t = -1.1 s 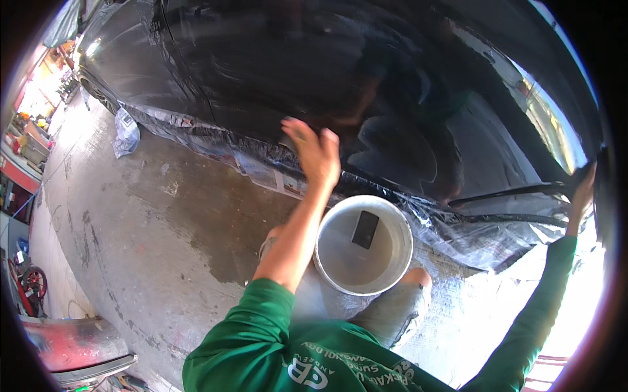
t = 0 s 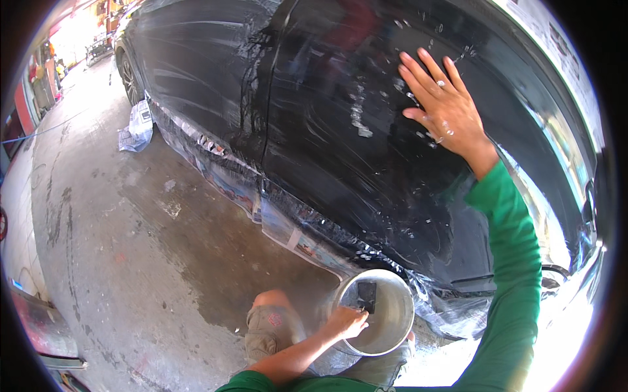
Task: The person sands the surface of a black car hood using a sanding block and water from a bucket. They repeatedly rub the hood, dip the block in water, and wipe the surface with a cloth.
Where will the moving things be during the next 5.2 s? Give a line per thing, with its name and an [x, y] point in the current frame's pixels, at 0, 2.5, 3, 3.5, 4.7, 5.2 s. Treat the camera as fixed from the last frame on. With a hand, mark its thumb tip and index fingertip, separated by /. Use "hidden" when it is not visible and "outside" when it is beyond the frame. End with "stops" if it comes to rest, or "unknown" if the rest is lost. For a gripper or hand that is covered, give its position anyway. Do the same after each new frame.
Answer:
yellow-backed grey sandpaper sheet: [361, 312] [278, 93] [287, 67] [266, 60] [355, 215] [297, 181]
left hand: [366, 324]/[361, 317] [314, 75]/[276, 76] [327, 63]/[291, 53] [329, 47]/[286, 35] [386, 206]/[355, 192] [333, 163]/[303, 157]

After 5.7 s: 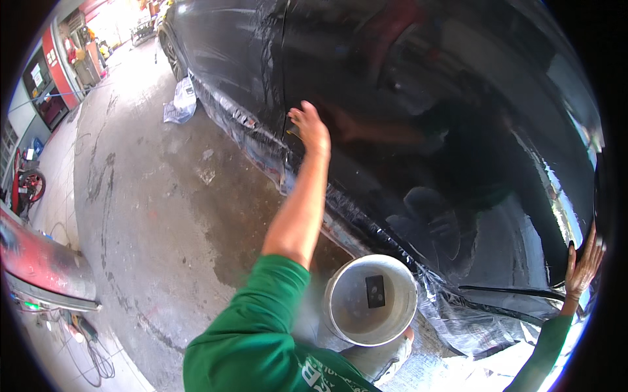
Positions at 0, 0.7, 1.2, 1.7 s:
yellow-backed grey sandpaper sheet: [294, 128] [416, 150] [356, 91] [394, 82]
left hand: [310, 106]/[299, 109] [451, 173]/[436, 134] [409, 104]/[370, 68] [456, 105]/[419, 57]
right hand: [578, 240]/[595, 220] [577, 246]/[593, 226] [572, 254]/[590, 236] [573, 241]/[597, 214]

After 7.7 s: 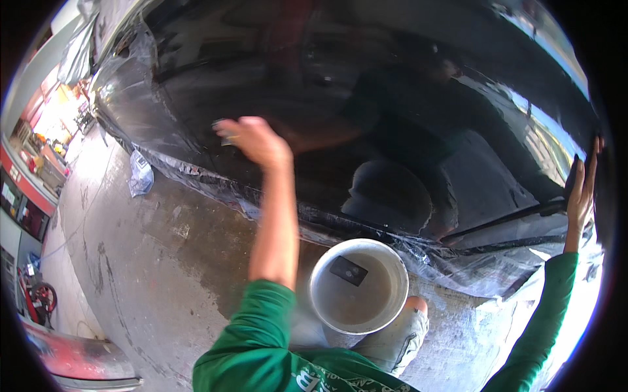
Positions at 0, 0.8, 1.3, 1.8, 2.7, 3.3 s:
yellow-backed grey sandpaper sheet: [225, 134] [354, 105] [433, 143] [227, 77] [184, 81] [213, 96]
left hand: [244, 120]/[219, 123] [385, 155]/[371, 101] [437, 190]/[440, 130] [293, 84]/[233, 63] [238, 87]/[202, 63] [274, 110]/[236, 87]

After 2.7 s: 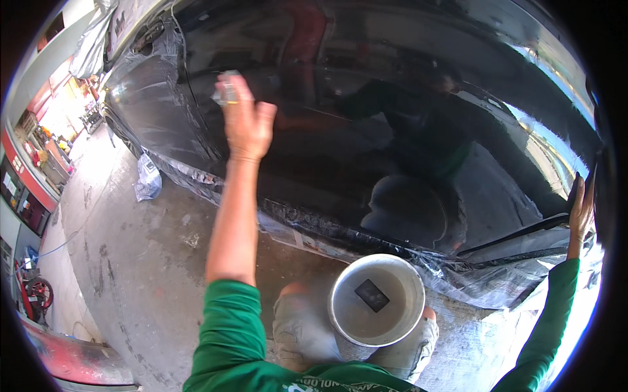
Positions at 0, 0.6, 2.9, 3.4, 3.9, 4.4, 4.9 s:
yellow-backed grey sandpaper sheet: [227, 90] [256, 110] [312, 186] [367, 224] [343, 284] [348, 297] [354, 312]
left hand: [281, 105]/[245, 75] [314, 131]/[277, 104] [340, 167]/[307, 169] [401, 241]/[373, 214] [354, 297]/[352, 290] [355, 314]/[354, 307] [358, 303]/[355, 307]

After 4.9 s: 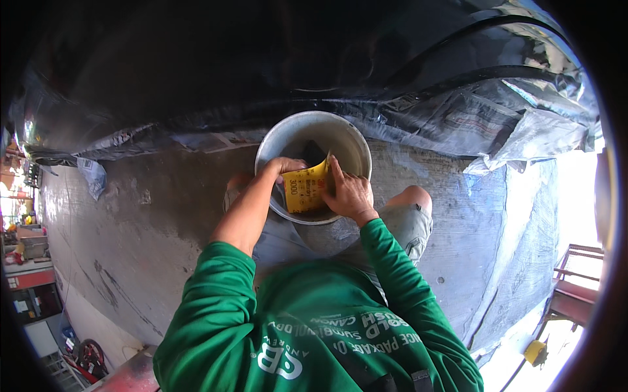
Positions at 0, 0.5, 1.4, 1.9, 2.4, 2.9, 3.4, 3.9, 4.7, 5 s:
yellow-backed grey sandpaper sheet: [306, 187] [313, 179] [328, 150] [320, 146] [329, 146] [324, 159] [339, 159] [322, 156] [331, 160] [342, 153]
left hand: [309, 177]/[311, 182] [308, 156]/[299, 158] [314, 144]/[312, 140] [312, 122]/[311, 112] [311, 144]/[303, 120] [306, 154]/[296, 121] [304, 163]/[305, 161] [295, 146]/[298, 138] [313, 136]/[313, 124] [321, 144]/[318, 152]
right hand: [323, 190]/[333, 157] [326, 177]/[332, 163] [345, 156]/[359, 125] [327, 140]/[330, 131] [354, 135]/[358, 122] [352, 146]/[367, 139] [372, 135]/[367, 127] [333, 186]/[323, 174] [343, 151]/[338, 141] [359, 143]/[353, 135]

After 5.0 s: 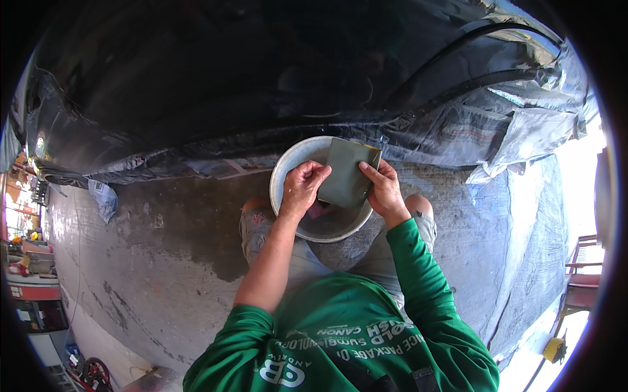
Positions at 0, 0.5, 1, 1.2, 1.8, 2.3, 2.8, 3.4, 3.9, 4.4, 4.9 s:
yellow-backed grey sandpaper sheet: [348, 173] [352, 170] [348, 173] [347, 172] [348, 186] [342, 182] [339, 173] [354, 181] [351, 186] [342, 182] [348, 203]
left hand: [329, 166]/[326, 174] [329, 162]/[326, 169] [330, 165]/[328, 168] [327, 164]/[324, 168] [340, 161]/[331, 134] [335, 154]/[332, 156] [319, 148]/[319, 144] [349, 177]/[346, 174] [347, 189]/[338, 190] [325, 156]/[330, 148] [342, 179]/[341, 169]
right hand: [364, 162]/[357, 155] [369, 155]/[359, 153] [366, 153]/[356, 156] [372, 156]/[364, 163] [351, 169]/[352, 170] [350, 172]/[349, 169] [360, 159]/[354, 160] [355, 170]/[355, 157] [354, 184]/[350, 173] [356, 168]/[356, 167] [353, 174]/[354, 173]

